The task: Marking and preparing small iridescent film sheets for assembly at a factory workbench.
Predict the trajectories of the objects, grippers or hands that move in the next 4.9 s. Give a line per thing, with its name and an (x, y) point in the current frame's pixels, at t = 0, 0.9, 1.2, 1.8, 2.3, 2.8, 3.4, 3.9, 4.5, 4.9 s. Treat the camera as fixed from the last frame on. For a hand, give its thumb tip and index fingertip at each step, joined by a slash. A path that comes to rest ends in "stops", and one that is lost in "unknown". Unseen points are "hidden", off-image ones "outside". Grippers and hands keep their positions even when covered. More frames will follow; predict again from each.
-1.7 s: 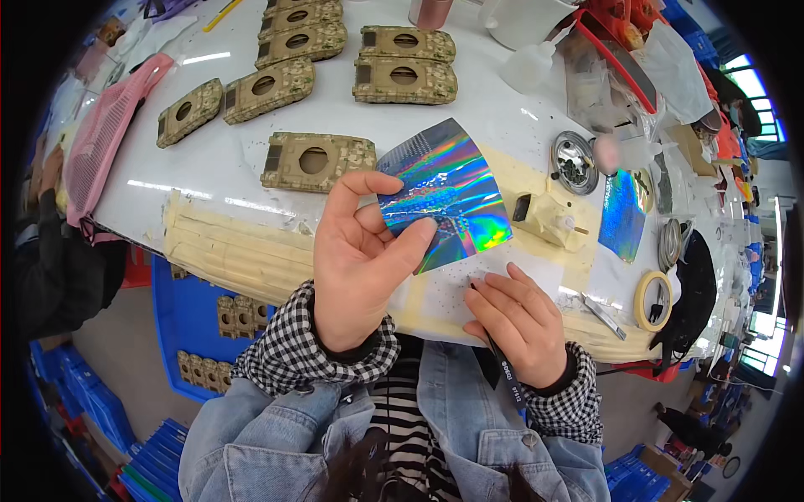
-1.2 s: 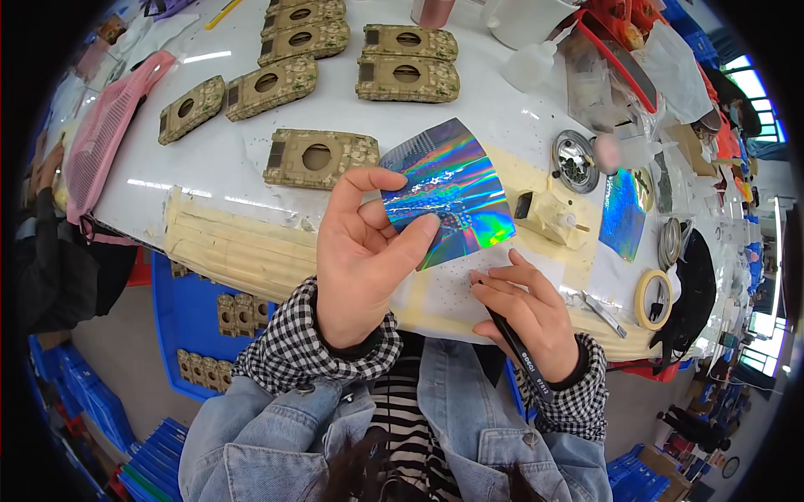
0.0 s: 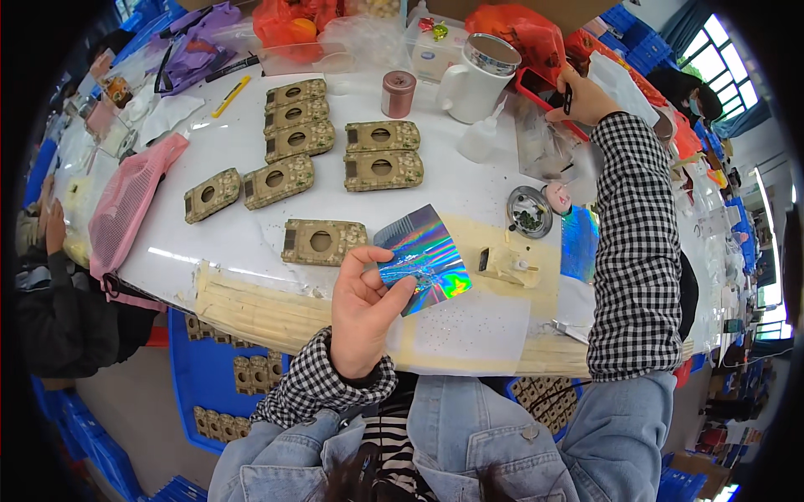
black tweezers: (567, 98) (652, 152) (632, 132) (579, 90) (611, 89) (696, 269) (675, 291) (645, 272) (644, 279) (640, 278)
left hand: (409, 282)/(388, 255) (405, 281)/(386, 253) (402, 276)/(384, 249) (401, 276)/(383, 250) (401, 274)/(383, 248) (398, 274)/(381, 248) (403, 274)/(384, 246) (402, 271)/(384, 243) (400, 268)/(381, 239) (402, 268)/(376, 225)
right hand: (552, 119)/(565, 92) (619, 123)/(644, 122) (609, 118)/(613, 118) (560, 83)/(567, 87) (589, 75)/(596, 78) (690, 210)/(677, 222) (686, 292)/(660, 271) (650, 245)/(632, 242) (651, 252)/(629, 244) (649, 256)/(627, 243)

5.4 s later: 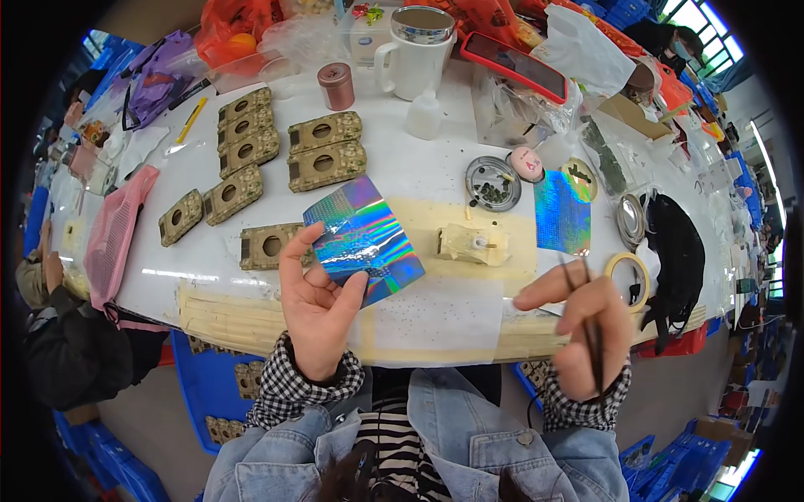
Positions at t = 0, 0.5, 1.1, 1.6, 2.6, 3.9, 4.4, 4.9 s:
iridescent film sheet: (363, 240) (387, 256) (374, 254) (369, 247) (368, 246) (378, 258) stops
black tweezers: (589, 329) (468, 293) (454, 304) (448, 331) (448, 330) (439, 344) (437, 349) (442, 342)
left hand: (361, 275)/(318, 225) (378, 293)/(340, 228) (374, 284)/(338, 226) (372, 283)/(339, 228) (373, 286)/(336, 230) (371, 277)/(348, 233) stops
right hand: (543, 355)/(562, 322) (421, 287)/(447, 283) (413, 357)/(439, 271) (406, 314)/(400, 290) (406, 313)/(401, 288) (403, 319)/(396, 292) stops

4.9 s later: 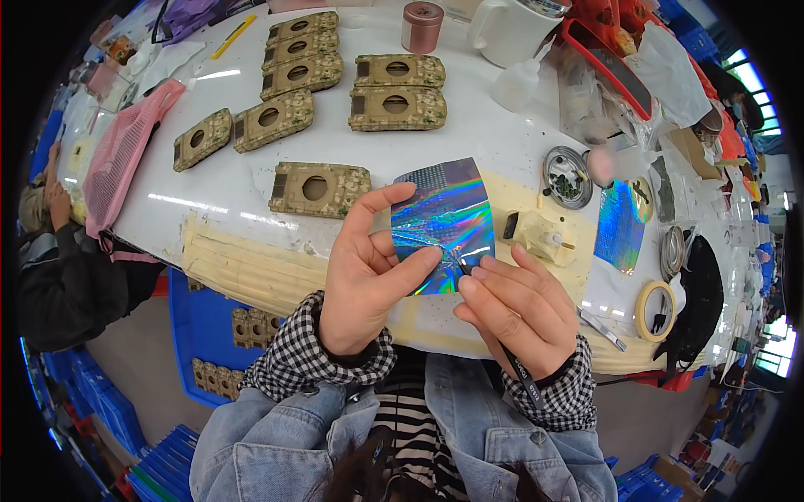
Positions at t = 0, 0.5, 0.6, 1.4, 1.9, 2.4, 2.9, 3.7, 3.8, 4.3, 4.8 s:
iridescent film sheet: (442, 226) (440, 225) (441, 222) (437, 225) (427, 226) (422, 206) (427, 213) stops
black tweezers: (502, 341) (507, 341) (510, 344) (552, 273) (536, 280) (515, 308) (523, 324) (517, 335) (510, 337) (508, 337) (503, 341)
left hand: (434, 253)/(408, 189) (434, 253)/(406, 185) (434, 254)/(405, 183) (418, 231)/(411, 177) (420, 241)/(400, 174) (434, 256)/(393, 173) (441, 261)/(401, 172) stops
right hand: (460, 311)/(466, 281) (457, 313)/(466, 282) (462, 313)/(472, 281) (505, 260)/(491, 233) (487, 278)/(485, 248) (473, 302)/(490, 250) (468, 300)/(468, 267) (465, 297)/(464, 265) stops

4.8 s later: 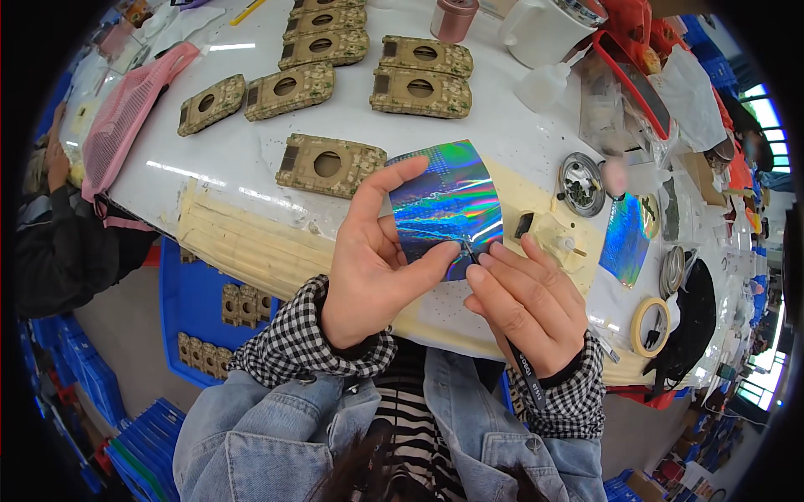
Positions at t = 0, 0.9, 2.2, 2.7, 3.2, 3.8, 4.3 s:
iridescent film sheet: (445, 208) (425, 179) (442, 194) (453, 210) (457, 210) stops
black tweezers: (509, 341) (499, 345) (542, 345) (539, 333) (532, 337) (520, 346) (518, 348)
left hand: (455, 249)/(421, 162) (426, 219)/(381, 150) (446, 240)/(406, 155) (454, 247)/(421, 163) stops

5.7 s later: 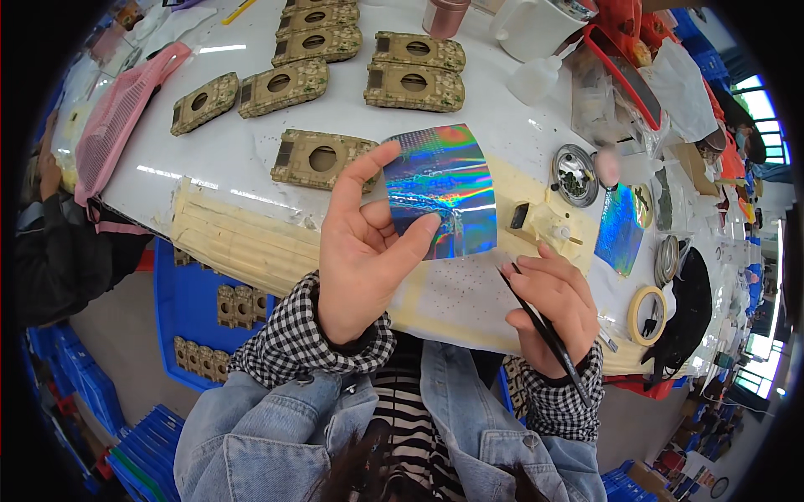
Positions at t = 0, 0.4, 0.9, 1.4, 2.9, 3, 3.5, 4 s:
iridescent film sheet: (441, 192) (458, 200) (459, 203) (457, 204) (454, 209) stops
black tweezers: (546, 329) (525, 338) (525, 335) (524, 334) (520, 333) stops
left hand: (432, 221)/(396, 151) (443, 240)/(412, 156) (444, 243)/(415, 156) (447, 243)/(414, 156) (451, 245)/(425, 168) (450, 244)/(423, 168) (451, 245)/(420, 169) (452, 246)/(426, 173)
right hand: (491, 314)/(511, 278) (470, 306)/(480, 266) (469, 303)/(479, 263) (468, 301)/(478, 261) (462, 312)/(474, 268) (462, 311)/(474, 268) (461, 305)/(472, 268) (459, 305)/(471, 268)

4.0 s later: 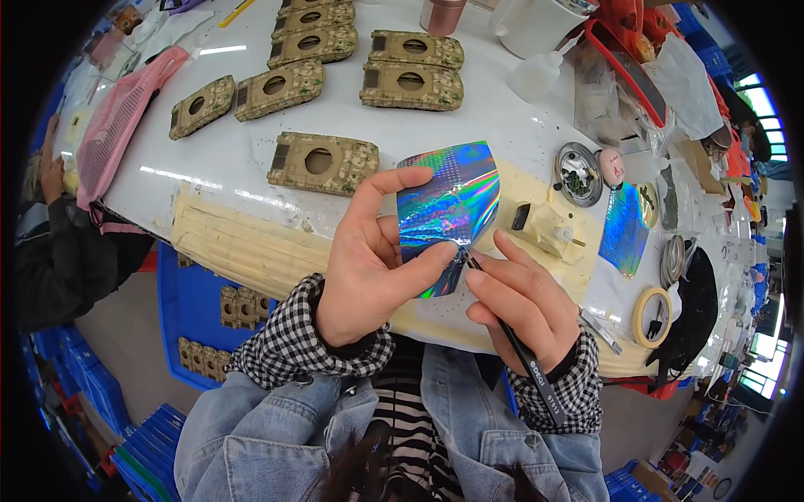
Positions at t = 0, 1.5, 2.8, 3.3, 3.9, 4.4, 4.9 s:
iridescent film sheet: (448, 213) (447, 207) (438, 197) (437, 198) (438, 199) (453, 211) (448, 210)
black tweezers: (516, 341) (542, 348) (524, 344) (499, 350) (542, 334) (539, 349) (525, 343)
left hand: (450, 249)/(423, 174) (440, 236)/(413, 168) (423, 219)/(398, 159) (425, 219)/(395, 159) (429, 219)/(396, 159) (445, 241)/(417, 166) (445, 245)/(420, 168)
right hand: (458, 309)/(469, 272) (481, 332)/(488, 289) (481, 324)/(492, 291) (473, 320)/(483, 292) (488, 322)/(507, 288) (480, 321)/(494, 274) (468, 311)/(472, 270)

